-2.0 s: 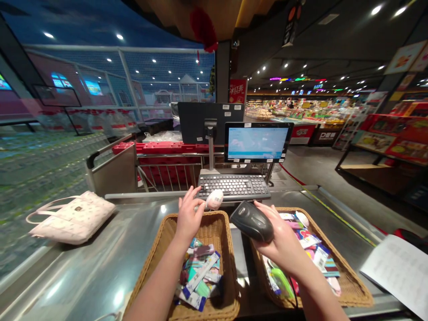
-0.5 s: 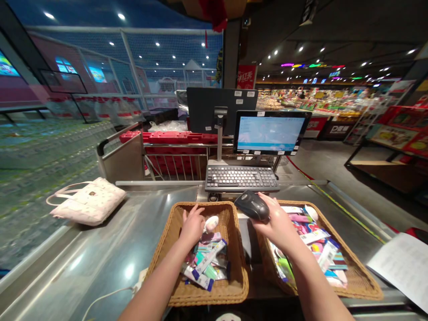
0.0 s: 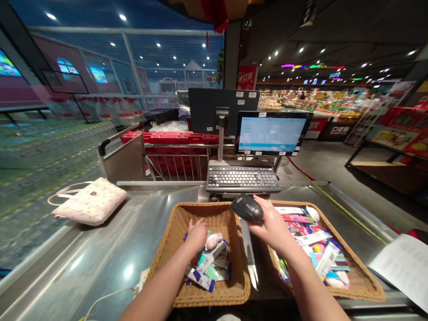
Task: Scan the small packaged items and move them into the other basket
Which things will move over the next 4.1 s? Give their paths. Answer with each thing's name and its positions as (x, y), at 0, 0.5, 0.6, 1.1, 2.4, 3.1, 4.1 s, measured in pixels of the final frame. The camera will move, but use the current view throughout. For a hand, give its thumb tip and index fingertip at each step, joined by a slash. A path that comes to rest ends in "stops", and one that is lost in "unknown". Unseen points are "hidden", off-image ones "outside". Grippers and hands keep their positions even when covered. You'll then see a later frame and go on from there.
black handheld barcode scanner: (247, 210) (280, 208) (289, 207) (301, 223) (368, 204) (366, 202) (299, 187)
small pink bottle with blue cap: hidden hidden hidden hidden (279, 218) (285, 207) (255, 173)
left hand: (206, 234)/(210, 238) (220, 224)/(223, 217) (233, 219)/(237, 203) (286, 216)/(309, 203) (275, 222)/(272, 216) (279, 210)/(281, 204) (249, 178)/(250, 171)
right hand: (252, 222)/(244, 207) (281, 221)/(277, 200) (289, 221)/(285, 202) (304, 231)/(296, 213) (362, 220)/(355, 214) (363, 217)/(355, 213) (303, 201)/(295, 192)

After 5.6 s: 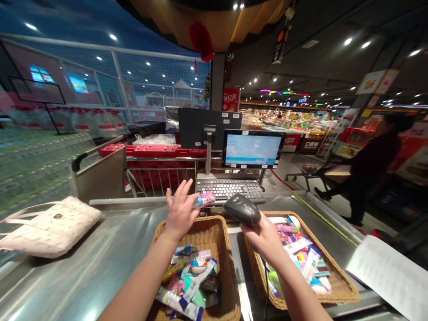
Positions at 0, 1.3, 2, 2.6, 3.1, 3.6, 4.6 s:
black handheld barcode scanner: (242, 210) (219, 226) (222, 229) (294, 217) (333, 211) (336, 210) (295, 208)
small pink bottle with blue cap: (205, 199) (189, 254) (184, 281) hidden hidden hidden hidden
long slim white and blue packet: (298, 245) (298, 245) (298, 245) (298, 245) (298, 245) (296, 239) (260, 180)
left hand: (197, 205)/(199, 198) (183, 260)/(184, 253) (182, 298)/(180, 287) (228, 247)/(228, 234) (291, 248)/(285, 243) (285, 238)/(286, 243) (245, 183)/(246, 186)
right hand: (244, 225)/(239, 214) (221, 242)/(220, 221) (224, 244)/(221, 227) (292, 234)/(289, 231) (330, 226)/(326, 221) (336, 224)/(330, 217) (299, 223)/(294, 204)

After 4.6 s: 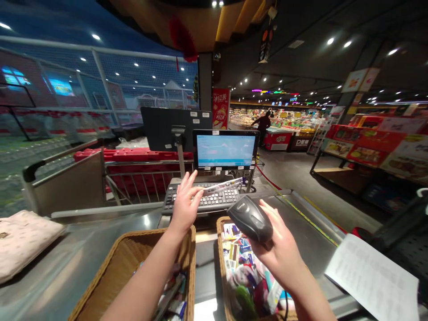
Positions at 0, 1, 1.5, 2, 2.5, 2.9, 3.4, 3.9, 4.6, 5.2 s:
black handheld barcode scanner: (251, 219) (219, 234) (205, 236) (193, 238) (182, 243) (176, 245) (167, 251) (164, 259) (265, 239) (278, 237)
long slim white and blue packet: (223, 185) (198, 196) (184, 202) (174, 210) (167, 222) (155, 242) (150, 271) (151, 273) (159, 270) (159, 270)
left hand: (202, 191)/(205, 194) (172, 199)/(178, 205) (154, 207)/(161, 211) (142, 216)/(150, 221) (137, 229)/(145, 233) (132, 249)/(139, 255) (137, 271)/(139, 280) (140, 272)/(146, 262) (235, 281)/(237, 257) (246, 276)/(244, 263)
right hand: (254, 237)/(249, 215) (224, 253)/(215, 229) (211, 255)/(202, 230) (199, 258)/(189, 235) (189, 262)/(178, 242) (183, 265)/(173, 245) (171, 269)/(164, 254) (171, 279)/(162, 257) (266, 260)/(261, 245) (282, 256)/(275, 247)

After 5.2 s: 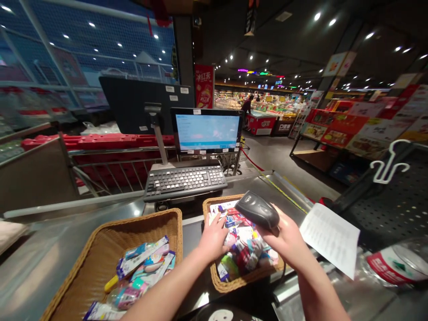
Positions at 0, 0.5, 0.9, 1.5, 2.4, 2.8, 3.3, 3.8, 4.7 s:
black handheld barcode scanner: (257, 210) (256, 210) (250, 209) (212, 223) (188, 233) (185, 231) (180, 235) (171, 236) (153, 252)
red and white egg-shaped candy: (229, 241) (226, 235) (214, 210) (171, 192) (141, 204) (135, 206) (127, 216) (127, 237) (136, 277)
left hand: (231, 248)/(229, 237) (230, 240)/(228, 232) (216, 217)/(213, 206) (180, 196)/(179, 185) (157, 207)/(156, 196) (152, 209)/(151, 196) (144, 220)/(143, 207) (138, 242)/(140, 229) (142, 280)/(150, 264)
right hand: (261, 227)/(255, 220) (260, 226)/(251, 211) (253, 227)/(245, 208) (222, 239)/(205, 213) (197, 252)/(177, 224) (195, 251)/(178, 222) (189, 253)/(175, 227) (179, 255)/(166, 231) (162, 269)/(149, 254)

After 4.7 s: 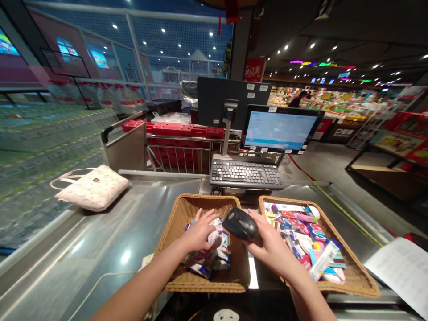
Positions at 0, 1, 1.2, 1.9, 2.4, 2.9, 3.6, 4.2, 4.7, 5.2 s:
black handheld barcode scanner: (241, 225) (322, 215) (344, 218) (361, 217) (340, 207) (312, 200) (296, 202) (291, 203) (282, 203) (265, 203)
red and white egg-shaped candy: (215, 239) hidden hidden hidden hidden (233, 260) (233, 260) (233, 260) hidden hidden
small pink and pale yellow packet: hidden hidden hidden (306, 235) (289, 196) (270, 176) (259, 176) (251, 179) (241, 184) (223, 194)
left hand: (214, 243)/(219, 234) (265, 238)/(269, 226) (290, 243)/(299, 228) (303, 245)/(303, 233) (282, 199)/(280, 192) (264, 180)/(262, 173) (252, 181)/(251, 174) (244, 183)/(243, 176) (233, 188)/(232, 181) (216, 199)/(216, 192)
right hand: (250, 241)/(238, 225) (319, 230)/(315, 221) (339, 234)/(336, 221) (361, 228)/(355, 212) (341, 221)/(334, 206) (317, 216)/(310, 195) (301, 217)/(294, 197) (295, 217)/(289, 198) (287, 220)/(280, 201) (268, 218)/(262, 199)

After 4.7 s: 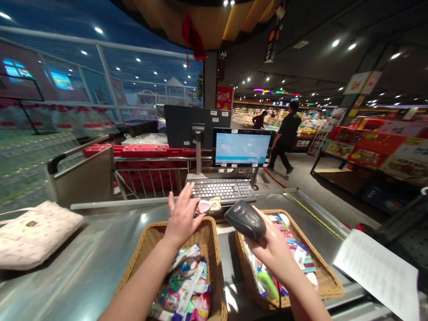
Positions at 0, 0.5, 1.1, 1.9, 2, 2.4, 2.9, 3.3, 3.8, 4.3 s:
black handheld barcode scanner: (245, 219) (229, 222) (211, 225) (195, 236) (194, 236) (208, 235) (271, 227) (300, 223) (305, 220) (304, 216)
small pink and pale yellow packet: (209, 205) (193, 219) (179, 240) (176, 264) (176, 264) hidden hidden hidden hidden hidden
left hand: (202, 210)/(201, 203) (185, 225)/(184, 218) (171, 247)/(171, 241) (169, 278)/(171, 257) (170, 283)/(171, 260) (181, 262)/(176, 253) (237, 242)/(235, 228) (265, 246)/(261, 235) (261, 235)/(264, 231) (258, 217)/(261, 215)
right hand: (250, 237)/(243, 218) (233, 238)/(227, 219) (215, 241)/(209, 224) (200, 251)/(194, 234) (201, 252)/(194, 233) (214, 253)/(207, 231) (273, 245)/(266, 227) (302, 241)/(295, 225) (309, 235)/(299, 219) (308, 231)/(300, 215)

